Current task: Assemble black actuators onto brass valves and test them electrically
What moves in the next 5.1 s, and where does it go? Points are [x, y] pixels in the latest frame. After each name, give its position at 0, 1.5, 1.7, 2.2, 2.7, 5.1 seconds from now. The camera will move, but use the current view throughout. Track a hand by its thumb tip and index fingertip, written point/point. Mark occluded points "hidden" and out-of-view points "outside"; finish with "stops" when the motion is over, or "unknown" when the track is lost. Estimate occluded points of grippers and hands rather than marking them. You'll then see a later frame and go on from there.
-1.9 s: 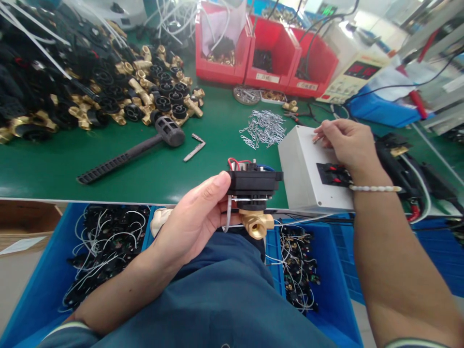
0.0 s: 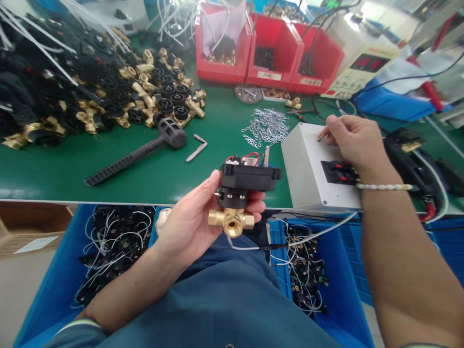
black actuator with brass valve and white cable: [241, 189] [240, 189] [238, 188] [213, 194] [198, 196] [224, 177]
left hand: [219, 169]/[250, 177] [218, 163]/[248, 175] [215, 163]/[249, 174] [215, 176]/[236, 180] [214, 174]/[229, 181] [230, 195]/[221, 165]
right hand: [323, 116]/[319, 136] [317, 131]/[320, 134] [317, 130]/[320, 135] stops

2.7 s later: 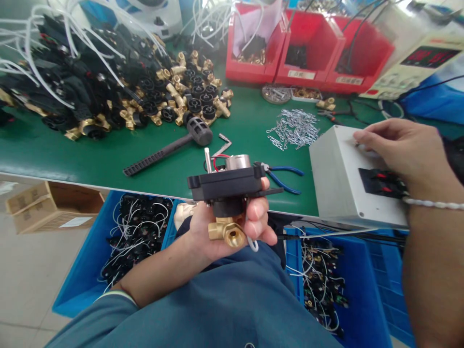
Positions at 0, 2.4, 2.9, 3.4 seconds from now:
black actuator with brass valve and white cable: [228, 195] [251, 178] [248, 179] [247, 186]
left hand: [243, 175]/[265, 182] [256, 197]/[248, 166] [227, 151]/[246, 160] [215, 153]/[252, 165]

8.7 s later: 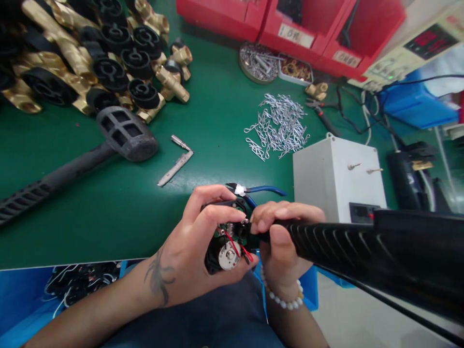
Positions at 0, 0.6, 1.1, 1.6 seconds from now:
black actuator with brass valve and white cable: [231, 240] [230, 237] [234, 243] [238, 246]
left hand: [244, 242]/[244, 217] [245, 243]/[243, 215] [248, 243]/[251, 219] [250, 247]/[248, 230]

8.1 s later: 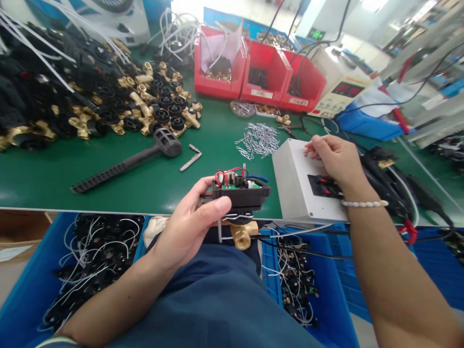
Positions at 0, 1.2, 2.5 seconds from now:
left hand: [232, 193]/[232, 179] [221, 182]/[231, 179] [224, 185]/[235, 183]
right hand: [309, 135]/[305, 150] [306, 146]/[306, 150] [304, 147]/[305, 149]

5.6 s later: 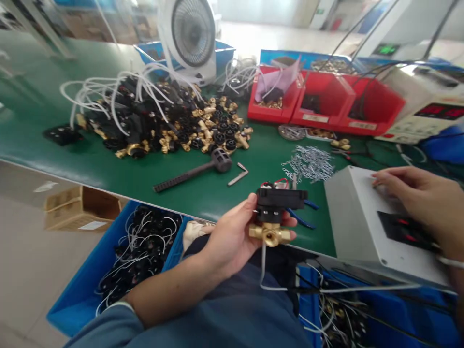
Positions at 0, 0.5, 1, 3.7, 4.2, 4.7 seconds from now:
black actuator with brass valve and white cable: [276, 209] [276, 211] [276, 212] [367, 339] outside hidden
right hand: [380, 179]/[378, 184] [376, 177]/[373, 181] [375, 178]/[370, 179] unknown

